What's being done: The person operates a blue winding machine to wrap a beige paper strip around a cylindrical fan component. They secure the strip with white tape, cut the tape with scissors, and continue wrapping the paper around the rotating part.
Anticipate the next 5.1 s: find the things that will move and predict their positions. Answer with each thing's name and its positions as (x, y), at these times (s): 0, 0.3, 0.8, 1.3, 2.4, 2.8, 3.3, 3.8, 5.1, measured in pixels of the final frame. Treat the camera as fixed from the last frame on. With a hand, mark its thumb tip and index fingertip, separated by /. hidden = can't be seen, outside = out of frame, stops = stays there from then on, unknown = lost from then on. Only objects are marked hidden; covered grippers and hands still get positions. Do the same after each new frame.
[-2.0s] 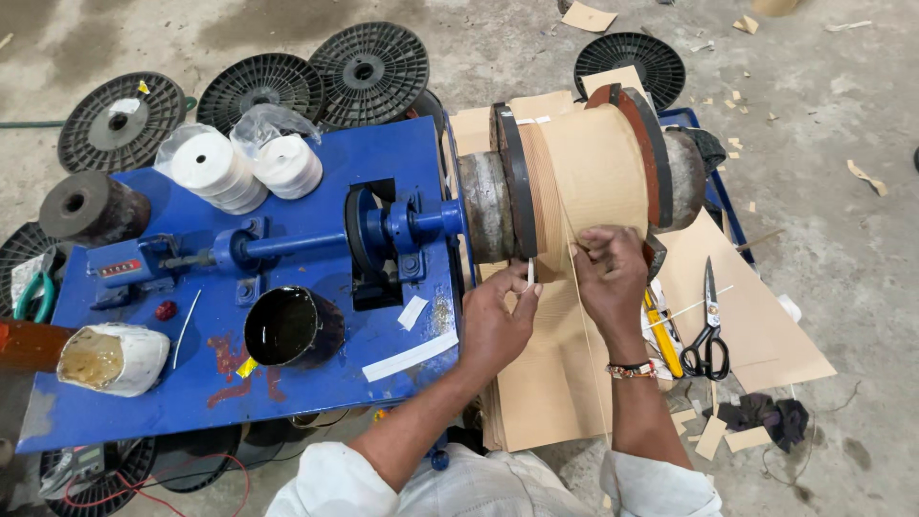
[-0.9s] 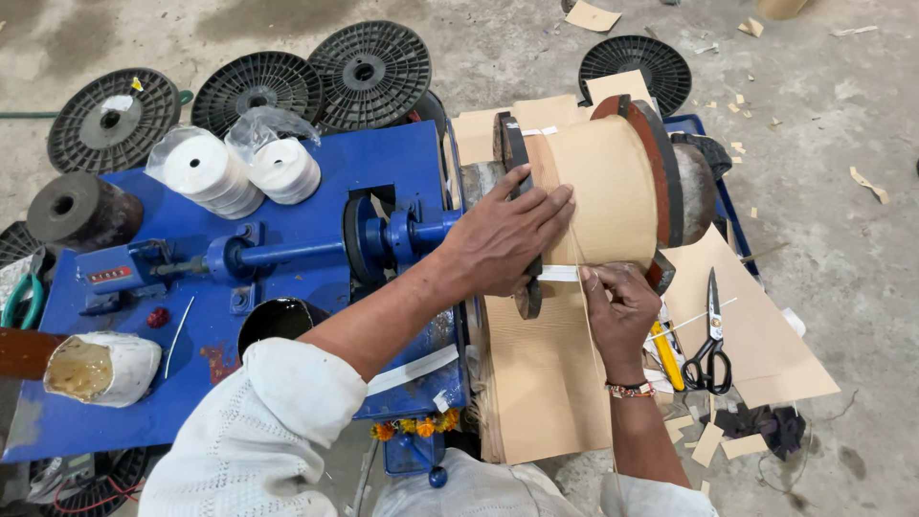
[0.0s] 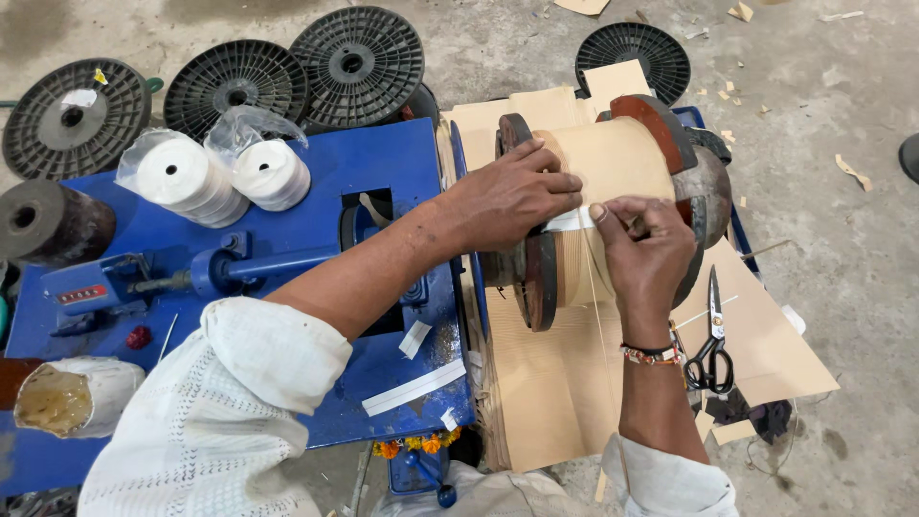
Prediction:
paper-wrapped winding drum with red flanges: (603, 201) (601, 207) (599, 210) (592, 212) (619, 260) (607, 253) (609, 257) (605, 249) (606, 248)
short white tape strip: (570, 220) (587, 190) (569, 160) (569, 160) hidden hidden hidden hidden hidden
thin beige paper-covered strip: (599, 323) (599, 323) (599, 323) (574, 354) (570, 401) (568, 400) (565, 399) (567, 405) (571, 392)
left hand: (538, 210)/(579, 197) (551, 212)/(576, 197) (534, 234)/(574, 211) (503, 238)/(550, 178) (582, 293)/(576, 226) (567, 267)/(567, 175) (565, 268)/(573, 159) (562, 267)/(573, 154) (570, 274)/(574, 163)
right hand: (594, 208)/(611, 208) (595, 177)/(610, 163) (616, 201)/(629, 178) (578, 429)/(581, 408) (590, 508)/(589, 483) (593, 505)/(587, 481) (588, 508)/(580, 486) (593, 502)/(577, 497) (592, 475)/(583, 515)

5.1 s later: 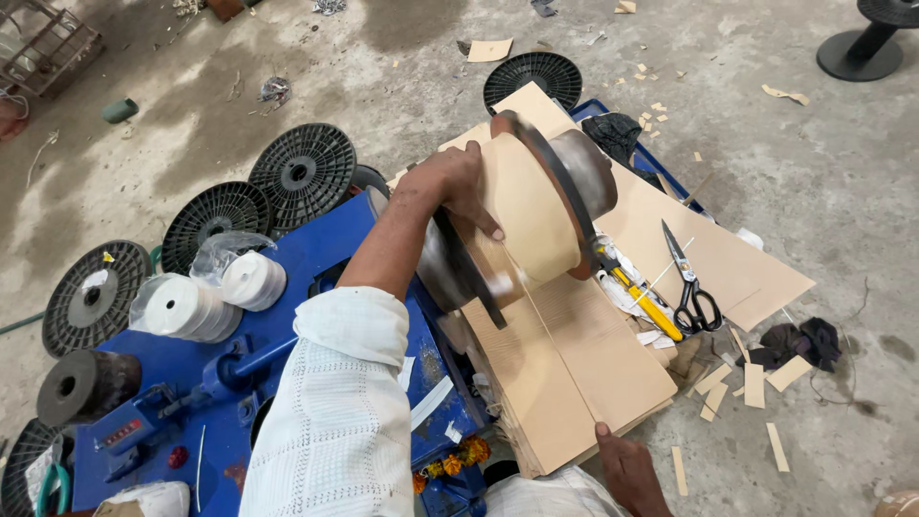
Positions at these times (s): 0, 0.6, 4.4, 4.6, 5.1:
left hand: (491, 241)/(467, 160) (502, 239)/(473, 195) (513, 234)/(505, 166) stops
right hand: (592, 410)/(603, 452) (581, 387)/(583, 419) unknown

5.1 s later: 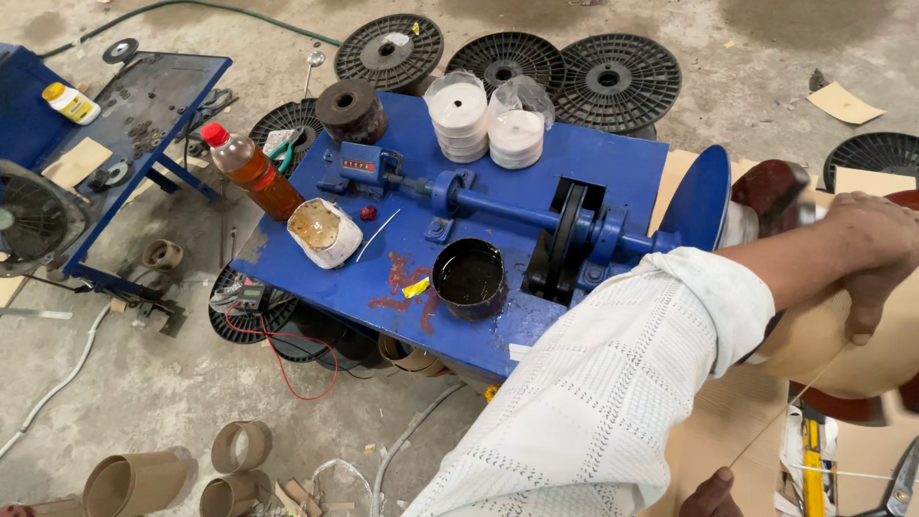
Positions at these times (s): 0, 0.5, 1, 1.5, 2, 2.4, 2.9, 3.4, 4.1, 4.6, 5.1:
paper-wrapped winding drum with red flanges: (847, 306) (847, 306) (845, 309) (845, 309) (861, 302) (845, 305) (848, 300) (859, 305) (863, 307) (865, 319) (858, 317)
thin beige paper-covered strip: hidden (778, 411) (783, 414) (777, 418) (766, 441) (757, 474) (768, 465) (773, 465) (801, 447) (805, 439) (859, 424)
left hand: (850, 346)/(908, 267) (852, 348)/(890, 258) (850, 349)/(896, 254) (858, 358)/(908, 239) (868, 356)/(911, 262) (881, 337)/(870, 267) outside/(879, 287) (915, 363)/(892, 326) outside/(899, 324) outside/(902, 344) outside/(915, 298)

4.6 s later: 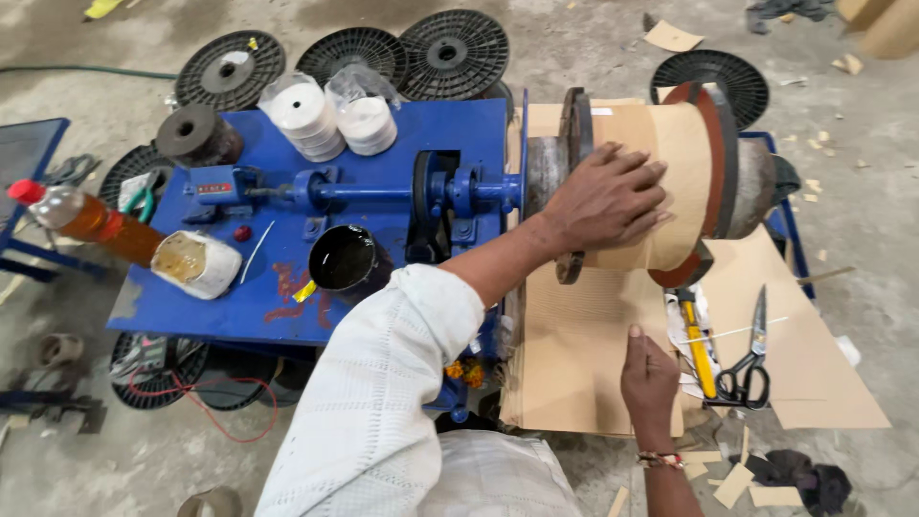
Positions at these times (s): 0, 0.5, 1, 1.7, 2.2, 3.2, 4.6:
paper-wrapped winding drum with red flanges: (649, 184) (643, 184) (606, 177) (606, 177) (606, 177) (606, 177) (594, 175)
long white tape strip: (445, 289) (445, 289) (445, 289) (467, 354) (525, 367) (568, 369) (616, 177)
thin beige paper-covered strip: (640, 294) (651, 261) (586, 291) stops
left hand: (673, 206)/(658, 189) (677, 155)/(653, 150) (510, 241)/(523, 211) (414, 333)/(429, 331) (491, 371)/(494, 388) (533, 366)/(537, 351) (602, 168)/(591, 166)
right hand: (636, 329)/(636, 363) (641, 309)/(654, 330) (457, 312)/(476, 302) (453, 330)/(466, 321) (542, 340)/(545, 331) (556, 372)/(589, 333) (637, 175)/(647, 161)

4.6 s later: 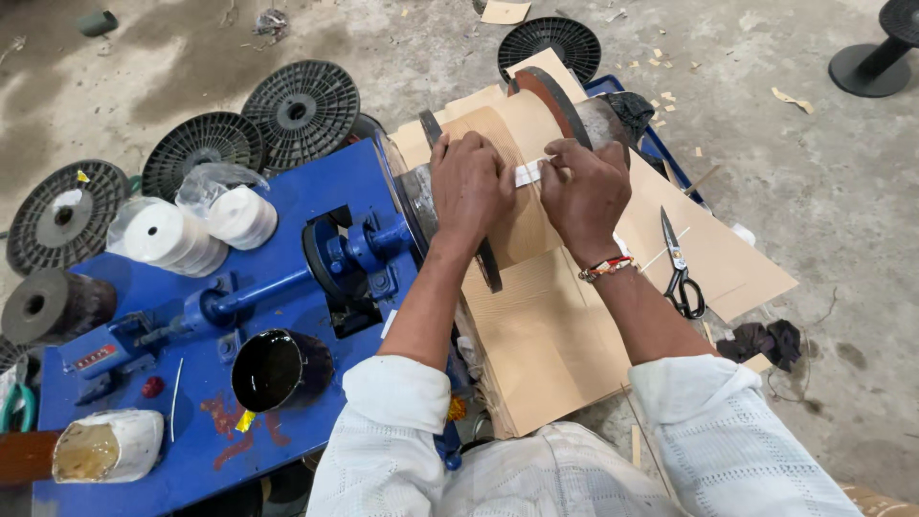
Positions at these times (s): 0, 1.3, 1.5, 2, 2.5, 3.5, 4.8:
paper-wrapped winding drum with red flanges: (505, 175) (520, 171) (515, 178) (512, 162) (523, 166) (530, 158) (531, 158)
long white tape strip: (528, 172) (530, 147) (515, 92) stops
black-handled scissors: (678, 269) (678, 269) (678, 269) (678, 269) (682, 265) (696, 257) (570, 325)
thin beige paper-covered strip: (635, 409) (560, 256) (555, 254) (568, 265) (591, 269) stops
left hand: (512, 169)/(501, 171) (498, 143)/(498, 131) (485, 126)/(489, 104) (531, 193)/(539, 163) (523, 151)/(532, 136) (537, 149)/(541, 133) (530, 145)/(536, 137)
right hand: (546, 163)/(550, 148) (570, 293)/(567, 281) (564, 286)/(560, 270) (593, 311)/(580, 302) (683, 275)/(688, 271) (679, 265)/(710, 257) (567, 272)/(577, 245)

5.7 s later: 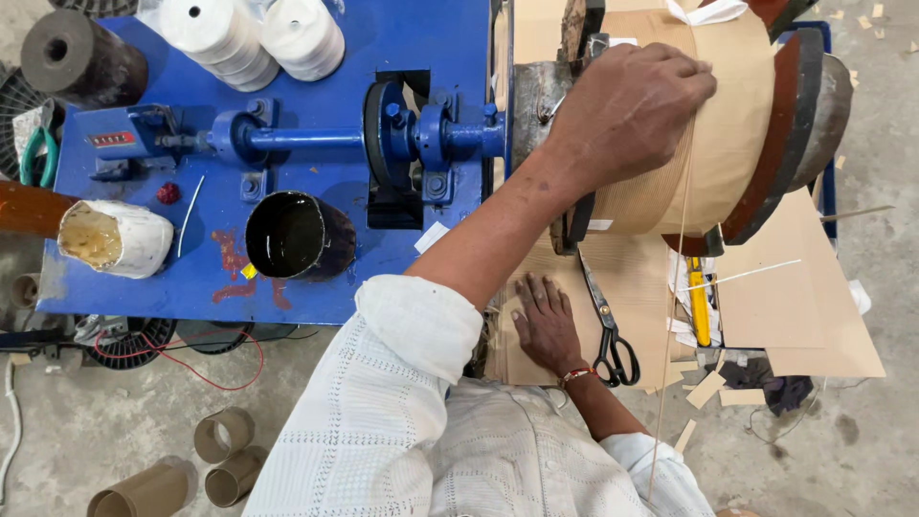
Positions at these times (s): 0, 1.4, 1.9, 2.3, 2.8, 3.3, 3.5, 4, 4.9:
paper-wrapped winding drum with red flanges: (682, 122) (685, 128) (683, 128) (687, 127) (670, 144) stops
stack of beige paper sheets: (603, 309) (584, 319) (577, 329) (588, 319) (594, 316) (590, 310) (593, 307) (608, 299) (579, 310)
left hand: (684, 99)/(697, 85) (680, 87)/(695, 88) (683, 86)/(694, 88) (689, 86)/(700, 84) (700, 129)/(733, 88) (528, 334)/(518, 297) (531, 303)/(514, 262) (547, 324)/(508, 268) (583, 432)/(570, 341)
right hand: (507, 306)/(515, 267) (543, 349)/(530, 319) (466, 355)/(447, 335) (514, 356)/(498, 339) (574, 357)/(554, 350) (578, 351)/(562, 353) (577, 350)/(560, 353) (579, 348)/(569, 352) (588, 389)/(583, 372)

